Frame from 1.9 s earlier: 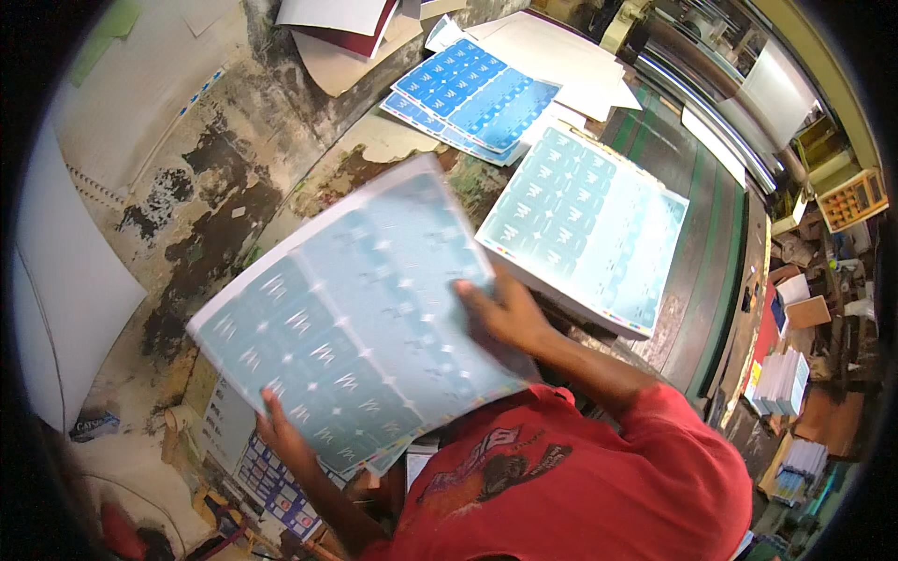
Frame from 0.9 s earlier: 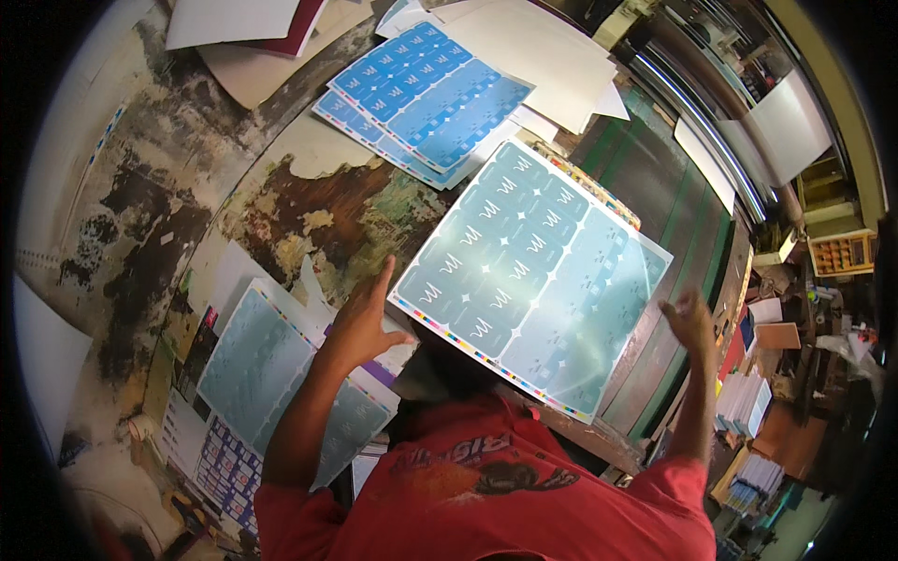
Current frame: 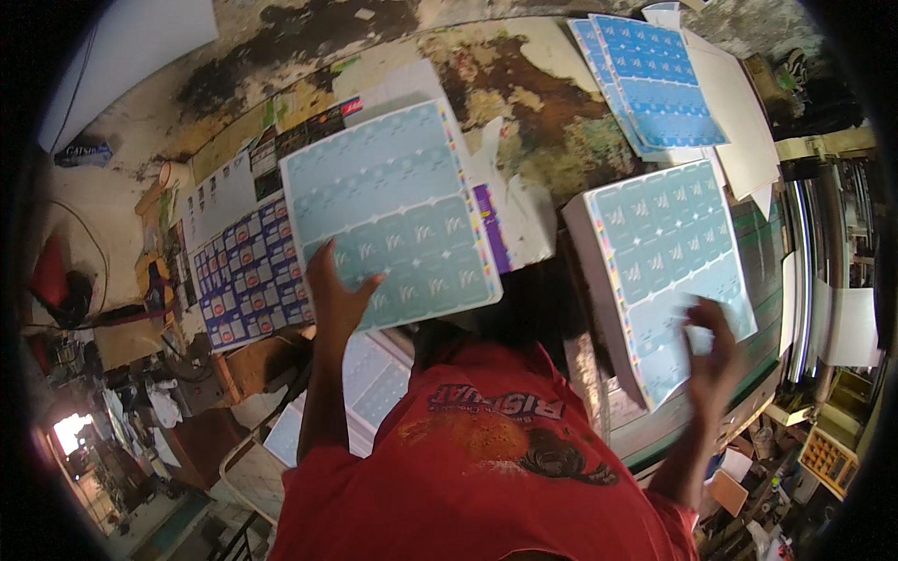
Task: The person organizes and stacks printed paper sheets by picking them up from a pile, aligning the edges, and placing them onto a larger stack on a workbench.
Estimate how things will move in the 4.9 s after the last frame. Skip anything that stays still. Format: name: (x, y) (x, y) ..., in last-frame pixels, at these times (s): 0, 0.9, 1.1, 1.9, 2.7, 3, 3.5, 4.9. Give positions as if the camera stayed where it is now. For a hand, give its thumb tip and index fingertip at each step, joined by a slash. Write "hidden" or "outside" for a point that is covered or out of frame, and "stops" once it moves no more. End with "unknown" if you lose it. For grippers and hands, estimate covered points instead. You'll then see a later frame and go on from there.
batch of teal printed sheets: (390, 217) (382, 227) (380, 233) (365, 237) (365, 209) (366, 206) (374, 233) (366, 239)
left hand: (378, 278)/(335, 242) (338, 327)/(334, 318) (320, 331)/(323, 321) (377, 333)/(366, 317) (375, 311)/(357, 299) (373, 299)/(359, 296) (387, 347)/(364, 323) (298, 194)/(304, 194)
right hand: (691, 324)/(700, 300) (510, 276)/(515, 277) (499, 305)/(501, 300) (488, 305)/(501, 296) (399, 309)/(413, 288) (394, 294)/(413, 286) (418, 343)/(424, 310) (413, 140)/(418, 142)

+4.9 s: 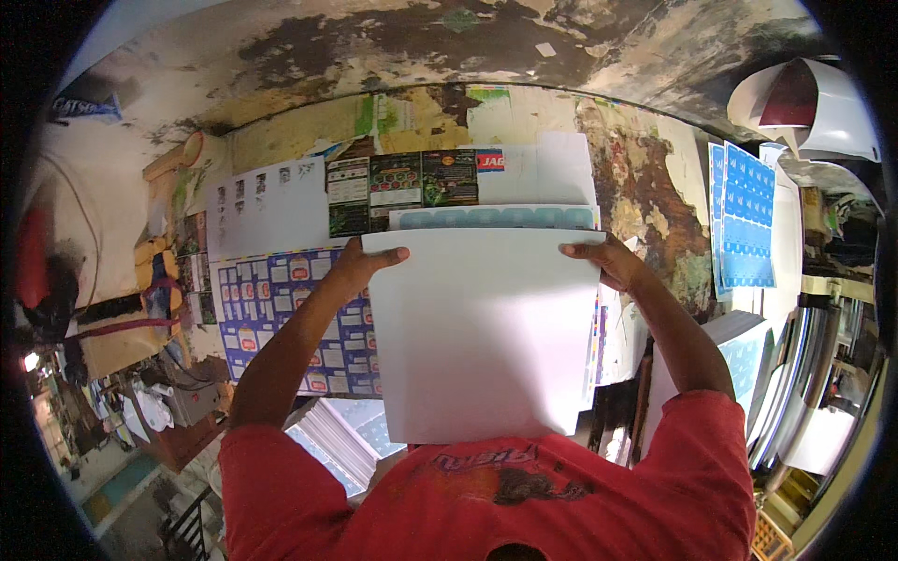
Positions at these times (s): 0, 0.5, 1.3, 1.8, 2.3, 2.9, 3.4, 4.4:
batch of teal printed sheets: (484, 334) (487, 287) (484, 331) (477, 349) (458, 369) (476, 280) (479, 298) (484, 366)
left hand: (403, 250)/(399, 241) (426, 299)/(422, 250) (477, 404)/(465, 358) (467, 410)/(464, 407) (471, 427)/(456, 409) (457, 316)/(424, 320) (466, 399)/(435, 394) (476, 223)/(432, 223)
right hand: (567, 244)/(558, 235) (542, 295)/(553, 240) (562, 330)/(584, 298) (511, 413)/(520, 395) (547, 404)/(563, 384) (498, 313)/(532, 300) (501, 397)/(530, 387) (554, 200)/(576, 194)

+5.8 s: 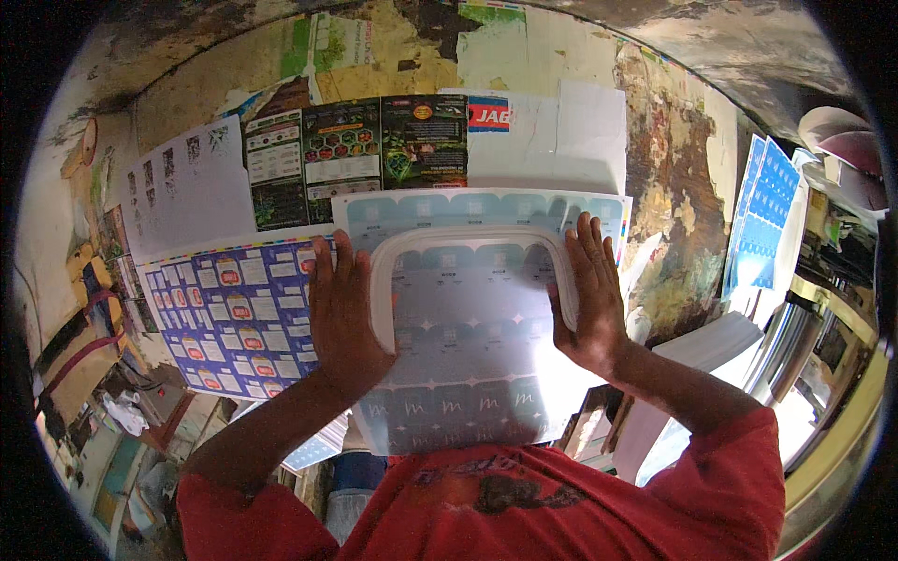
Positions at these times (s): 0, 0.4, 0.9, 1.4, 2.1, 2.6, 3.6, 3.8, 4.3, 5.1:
batch of teal printed sheets: (470, 337) (460, 341) (253, 326) (236, 313) stops
batch of teal printed sheets: hidden hidden (434, 429) (434, 429) (464, 391) (452, 436) (493, 533) (490, 491) (480, 372) outside
left hand: (380, 296)/(363, 253) (379, 337)/(354, 316) (213, 329)/(201, 322) (371, 384)/(353, 367) (401, 369)/(398, 357) (383, 399)/(382, 388) (472, 453)/(466, 450) (465, 433)/(451, 420) (463, 406)/(443, 393) (356, 473)/(346, 469)
right hand: (557, 291)/(569, 233) (580, 289)/(587, 256) (299, 253)/(309, 221) (571, 334)/(589, 310) (588, 359)/(592, 343) (574, 404)/(571, 383) (496, 438)/(518, 428) (495, 423)/(513, 410) (488, 401)/(504, 390) (609, 437)/(625, 424)

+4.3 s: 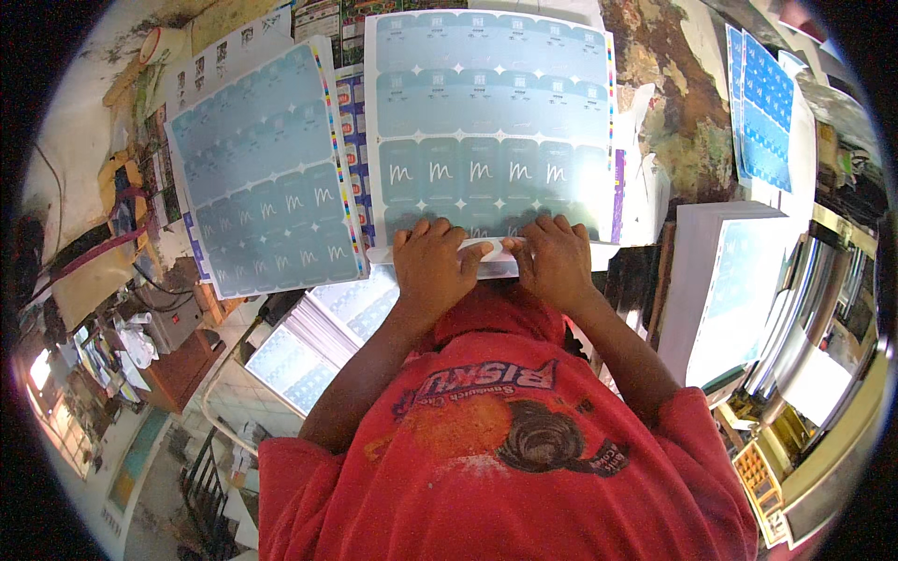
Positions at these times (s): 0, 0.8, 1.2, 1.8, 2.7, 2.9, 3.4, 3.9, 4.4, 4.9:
batch of teal printed sheets: (491, 136) (476, 213) (485, 180) (487, 144) (486, 164) (487, 155) (488, 174) (483, 111) (478, 133) (468, 120)
left hand: (484, 249)/(462, 240) (354, 290)/(342, 268) (302, 24)/(310, 35) (406, 72)/(394, 63) (400, 77)/(351, 41) (459, 275)/(447, 232) (453, 291)/(451, 275) (464, 150)/(425, 159) (464, 223)/(432, 227) (487, 141)/(409, 159)
right hand: (511, 246)/(527, 240) (650, 270)/(663, 248) (673, 55)/(662, 42) (570, 71)/(563, 61) (578, 85)/(608, 66) (525, 263)/(540, 224) (526, 288)/(529, 272) (516, 155)/(543, 157) (511, 225)/(535, 223) (595, 142)/(628, 151)

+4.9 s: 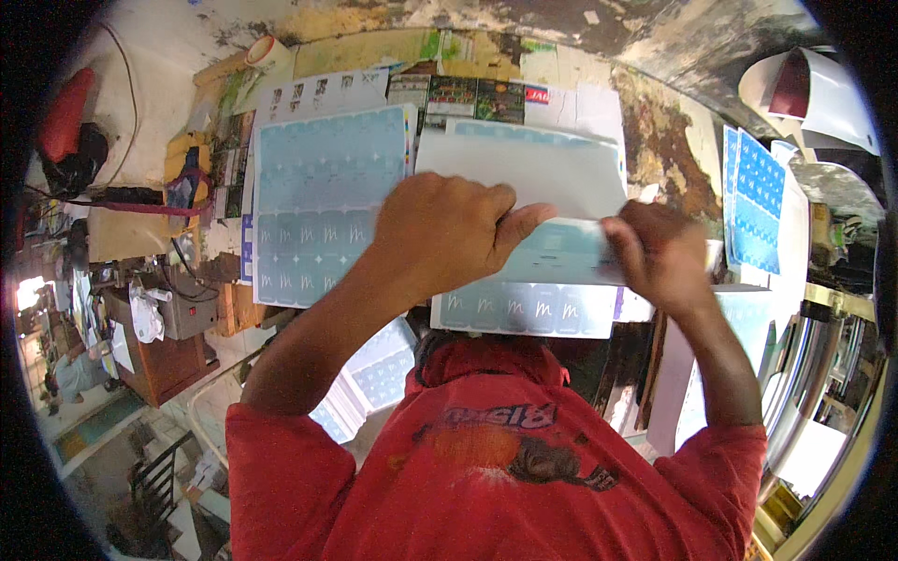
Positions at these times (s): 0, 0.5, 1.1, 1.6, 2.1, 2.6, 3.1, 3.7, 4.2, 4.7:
batch of teal printed sheets: (522, 203) (516, 247) (517, 252) (518, 253) (519, 247) (291, 201) (309, 207) stops
left hand: (541, 214)/(484, 219) (511, 138)/(474, 148) (473, 144)/(460, 137) (467, 168)/(467, 138) (430, 233)/(406, 232) (202, 201)/(185, 194) (471, 142)/(462, 109) (458, 227)/(436, 192) (426, 319)/(423, 309) (501, 331)/(503, 314)
right hand: (603, 223)/(626, 233) (551, 142)/(570, 163) (599, 169)/(593, 164) (590, 191)/(594, 156) (601, 250)/(599, 246) (392, 186)/(401, 172) (576, 166)/(588, 144) (612, 226)/(624, 216) (608, 333)/(606, 331) (531, 329)/(546, 309)

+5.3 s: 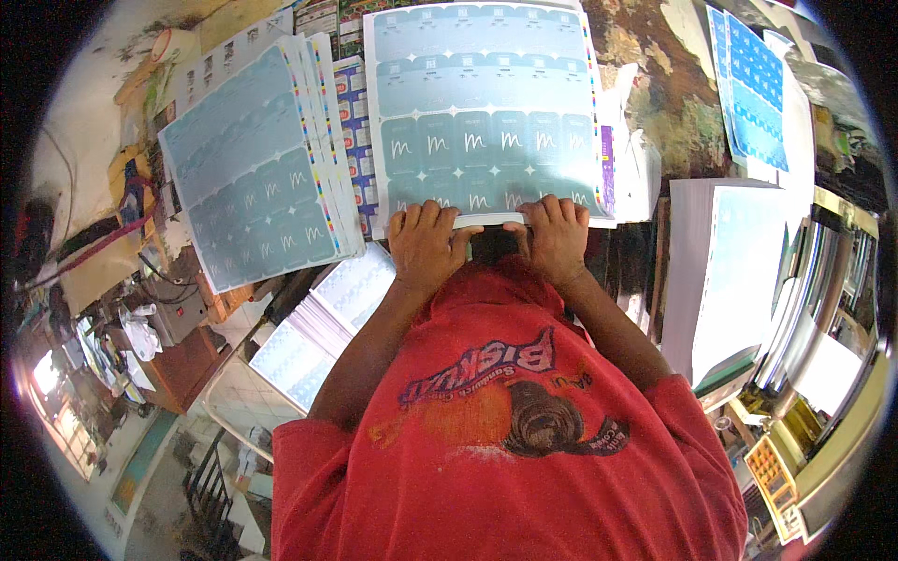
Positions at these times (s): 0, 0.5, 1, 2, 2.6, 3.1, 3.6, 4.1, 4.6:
batch of teal printed sheets: (484, 116) (485, 110) (481, 122) (486, 114) (486, 97) (479, 139) (474, 135) (452, 106) (478, 75)
left hand: (470, 229)/(454, 213) (474, 240)/(454, 216) (364, 233)/(347, 213) (404, 53)/(374, 59) (408, 83)/(403, 48) (458, 119)/(419, 71) (465, 240)/(464, 230) (477, 177)/(456, 157) (463, 161)/(431, 167)
right hand: (509, 224)/(526, 207) (512, 232)/(530, 208) (646, 217)/(654, 192) (553, 55)/(549, 54) (556, 81)/(558, 43) (580, 109)/(609, 74) (533, 251)/(535, 219) (568, 156)/(580, 144) (519, 155)/(548, 154)

